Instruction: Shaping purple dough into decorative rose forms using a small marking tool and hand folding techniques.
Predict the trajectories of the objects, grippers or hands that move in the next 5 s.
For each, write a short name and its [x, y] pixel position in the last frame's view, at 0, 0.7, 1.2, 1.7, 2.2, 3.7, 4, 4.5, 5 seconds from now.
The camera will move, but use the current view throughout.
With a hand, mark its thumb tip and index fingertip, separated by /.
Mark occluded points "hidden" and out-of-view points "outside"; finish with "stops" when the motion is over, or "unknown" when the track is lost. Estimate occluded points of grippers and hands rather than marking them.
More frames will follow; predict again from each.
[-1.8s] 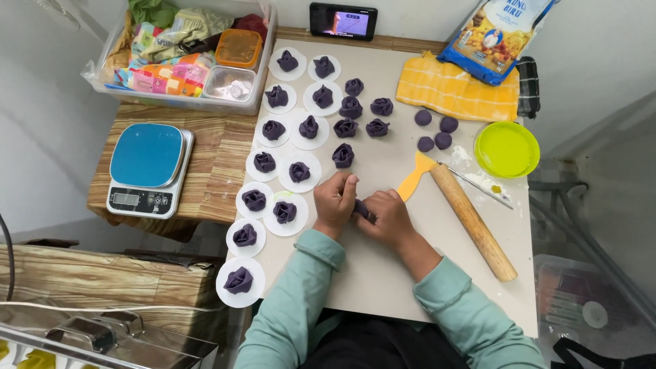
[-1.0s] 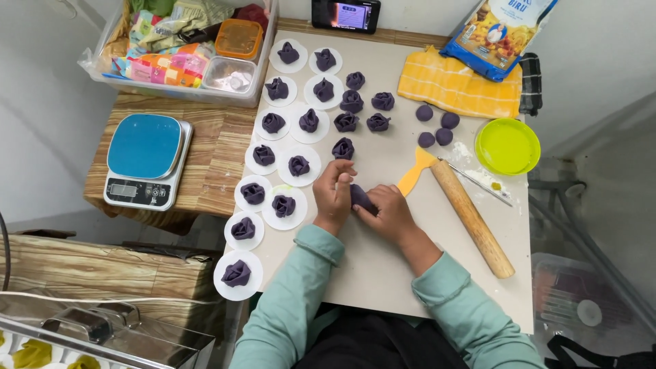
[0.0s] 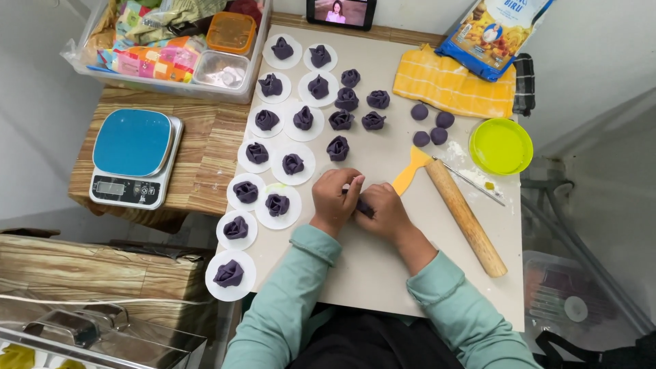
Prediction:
flattened purple dough piece: [363, 207] [356, 205] [354, 199] [355, 204] [374, 181] [365, 185] [368, 185] [370, 185] [371, 180]
left hand: [364, 176]/[360, 176] [342, 172]/[352, 175] [327, 178]/[350, 171] [334, 162]/[343, 177] [370, 177]/[367, 176] [369, 177]/[366, 180] [379, 185]/[370, 169] [374, 186]/[368, 186] [374, 183]/[368, 181]
right hand: [349, 209]/[361, 208] [344, 213]/[356, 211] [349, 209]/[360, 213] [342, 212]/[351, 205] [368, 186]/[373, 183] [382, 182]/[380, 170] [381, 179]/[380, 183] [379, 179]/[379, 183] [388, 180]/[379, 177]

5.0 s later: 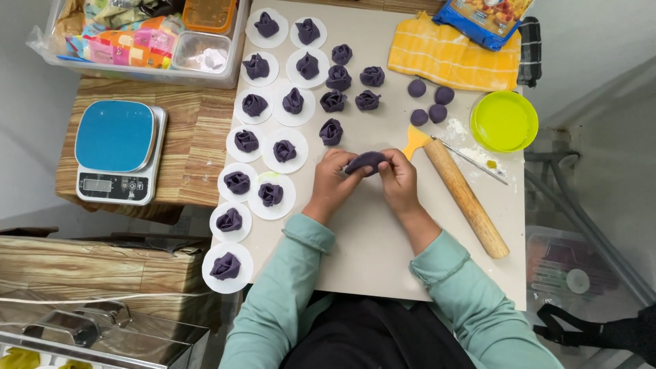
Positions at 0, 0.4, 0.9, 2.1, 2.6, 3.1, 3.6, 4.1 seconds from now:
right hand: [384, 162]/[375, 159] [383, 169]/[376, 155] [386, 164]/[377, 155] [377, 170]/[374, 152] [378, 162]/[380, 147] [375, 166]/[374, 166] [378, 161]/[378, 162] [371, 166]/[371, 166]

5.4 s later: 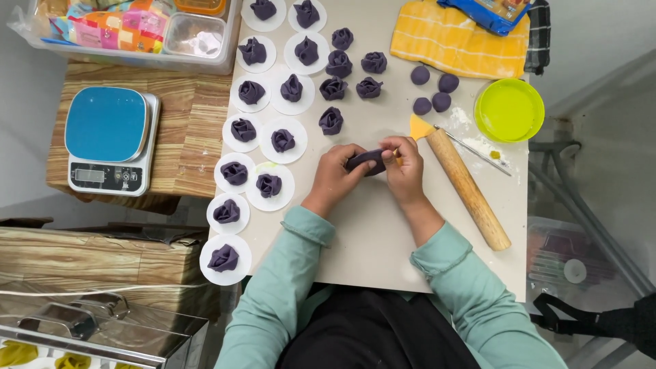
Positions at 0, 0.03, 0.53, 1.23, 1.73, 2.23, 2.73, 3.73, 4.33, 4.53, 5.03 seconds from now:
right hand: [383, 152]/[382, 143] [384, 153]/[382, 139] [384, 154]/[380, 131] [377, 154]/[376, 153] [379, 155]/[375, 143] [381, 157]/[379, 140] [374, 154]/[377, 155] [376, 152]/[379, 154] [379, 153]/[378, 156] [378, 157]/[379, 138] [386, 152]/[377, 139]

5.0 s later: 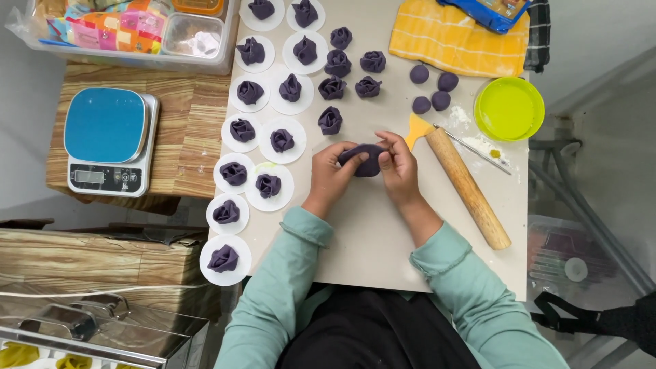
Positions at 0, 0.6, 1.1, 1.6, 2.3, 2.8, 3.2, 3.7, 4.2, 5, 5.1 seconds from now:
flattened purple dough piece: [365, 160] [366, 161] [368, 156] [368, 161] [368, 155] [368, 163] [378, 173] [384, 159] [377, 160] [370, 155] [369, 154]
left hand: [365, 153]/[363, 152] [366, 154]/[364, 153] [363, 158]/[357, 144] [369, 155]/[365, 157] [365, 155]/[365, 151] [372, 164]/[367, 166] [386, 184]/[388, 162] [385, 166]/[380, 151] [378, 163]/[377, 162] [370, 155]/[368, 159] [369, 155]/[367, 156]
right hand: [385, 151]/[376, 138] [378, 153]/[373, 153] [385, 150]/[376, 134] [382, 152]/[374, 142] [379, 156]/[373, 141] [390, 153]/[381, 136] [390, 148]/[393, 172] [421, 136]/[387, 152] [409, 137]/[377, 141] [401, 124]/[372, 120] [399, 125]/[369, 125]

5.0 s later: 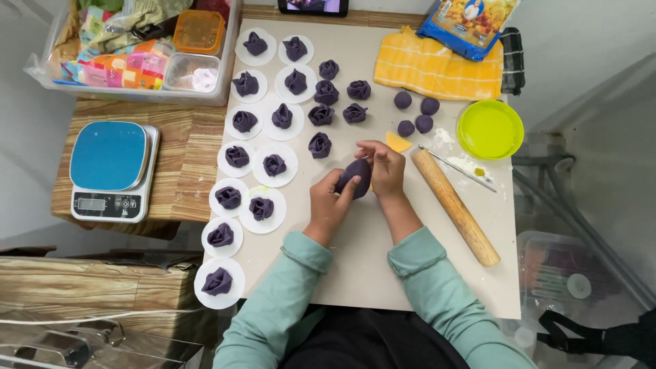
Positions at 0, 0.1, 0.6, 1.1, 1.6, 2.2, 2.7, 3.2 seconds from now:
left hand: [355, 177]/[353, 181] [354, 177]/[353, 178] [362, 189]/[360, 191] [367, 190]/[366, 182] [362, 184]/[361, 184] [367, 196]/[364, 182] [363, 192]/[360, 193] [363, 192]/[359, 194]
right hand: [382, 148]/[357, 144] [381, 149]/[355, 149] [369, 151]/[373, 175] [395, 143]/[370, 168] [398, 156]/[369, 167] [370, 150]/[375, 177] [381, 155]/[362, 167] [381, 159]/[359, 165]

